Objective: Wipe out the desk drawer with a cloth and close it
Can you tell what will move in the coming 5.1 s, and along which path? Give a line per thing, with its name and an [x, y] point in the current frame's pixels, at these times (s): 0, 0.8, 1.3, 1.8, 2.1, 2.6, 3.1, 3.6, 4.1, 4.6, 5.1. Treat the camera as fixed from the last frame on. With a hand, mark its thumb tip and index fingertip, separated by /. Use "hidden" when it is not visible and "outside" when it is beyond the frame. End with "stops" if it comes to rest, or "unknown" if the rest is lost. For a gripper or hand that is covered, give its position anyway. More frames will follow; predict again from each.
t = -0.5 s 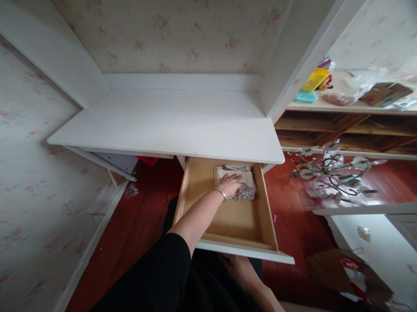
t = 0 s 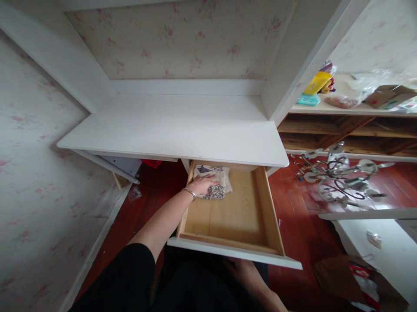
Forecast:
beige patterned cloth: [212, 181] [230, 216] [245, 207] [240, 184] [214, 181] [212, 211] [243, 216] [243, 197] [222, 182] [210, 212] [234, 215]
left hand: [208, 194]/[219, 183] [228, 230]/[238, 225] [248, 219]/[255, 214] [240, 198]/[249, 188] [210, 193]/[221, 182] [205, 224]/[218, 214] [247, 230]/[253, 226] [249, 210]/[254, 201] [220, 195]/[228, 184] [203, 225]/[215, 216] [234, 228]/[242, 224]

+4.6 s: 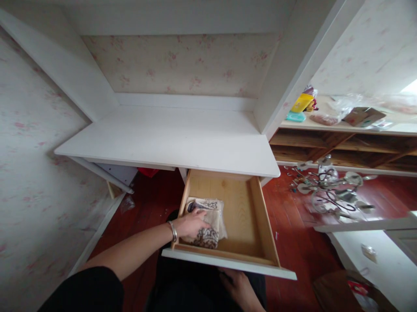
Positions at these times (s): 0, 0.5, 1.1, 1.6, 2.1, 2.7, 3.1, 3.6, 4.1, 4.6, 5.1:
beige patterned cloth: [206, 222] [230, 225] [238, 203] [212, 190] [206, 224] [241, 227] [239, 198] [209, 187] [208, 219] [231, 224] [238, 200]
left hand: [199, 236]/[211, 227] [230, 238]/[238, 235] [240, 212]/[248, 207] [212, 199]/[218, 192] [200, 237]/[212, 230] [248, 238]/[249, 235] [243, 211]/[249, 203] [207, 196]/[215, 190] [202, 232]/[214, 225] [231, 236]/[239, 232] [241, 213]/[247, 206]

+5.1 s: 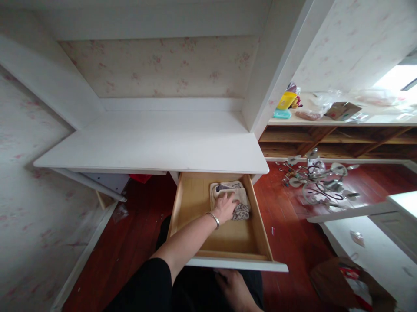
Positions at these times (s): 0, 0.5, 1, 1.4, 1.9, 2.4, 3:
beige patterned cloth: [231, 199] [228, 194] [221, 187] [230, 189] hidden hidden [241, 210]
left hand: [233, 212]/[239, 205] [227, 207]/[235, 197] [218, 198]/[225, 187] [233, 195]/[238, 195] unknown

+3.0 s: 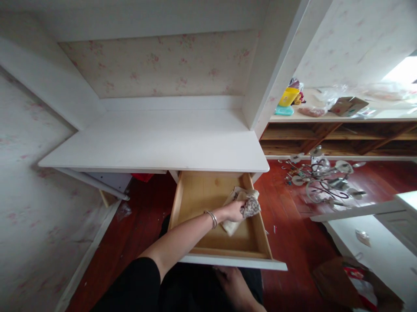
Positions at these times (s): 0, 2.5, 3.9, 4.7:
beige patterned cloth: [240, 209] [205, 182] [203, 235] [190, 191]
left hand: [249, 218]/[254, 208] [216, 182]/[216, 179] [193, 240]/[196, 245] [191, 199]/[193, 198]

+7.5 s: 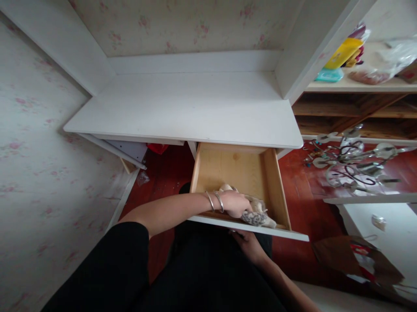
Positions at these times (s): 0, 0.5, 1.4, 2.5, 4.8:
beige patterned cloth: [251, 210] [205, 184] [200, 190] [284, 222] [191, 196]
left hand: [241, 214]/[250, 219] [205, 181]/[201, 184] [183, 191]/[193, 190] [274, 232]/[275, 224] [185, 209]/[194, 213]

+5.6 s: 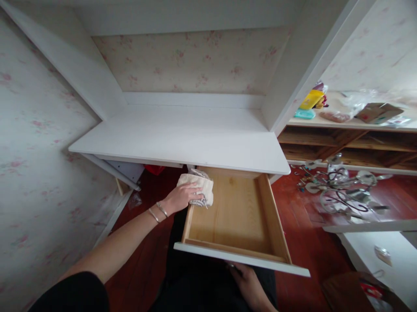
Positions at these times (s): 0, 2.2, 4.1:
beige patterned cloth: [197, 187] [225, 217] [187, 221]
wooden desk drawer with white front: [235, 218] [233, 197] [229, 181]
left hand: [191, 195]/[203, 198] [247, 234]/[254, 223] [184, 213]/[185, 212]
right hand: [229, 265]/[224, 260] [229, 230]/[225, 224] [225, 181]/[224, 182]

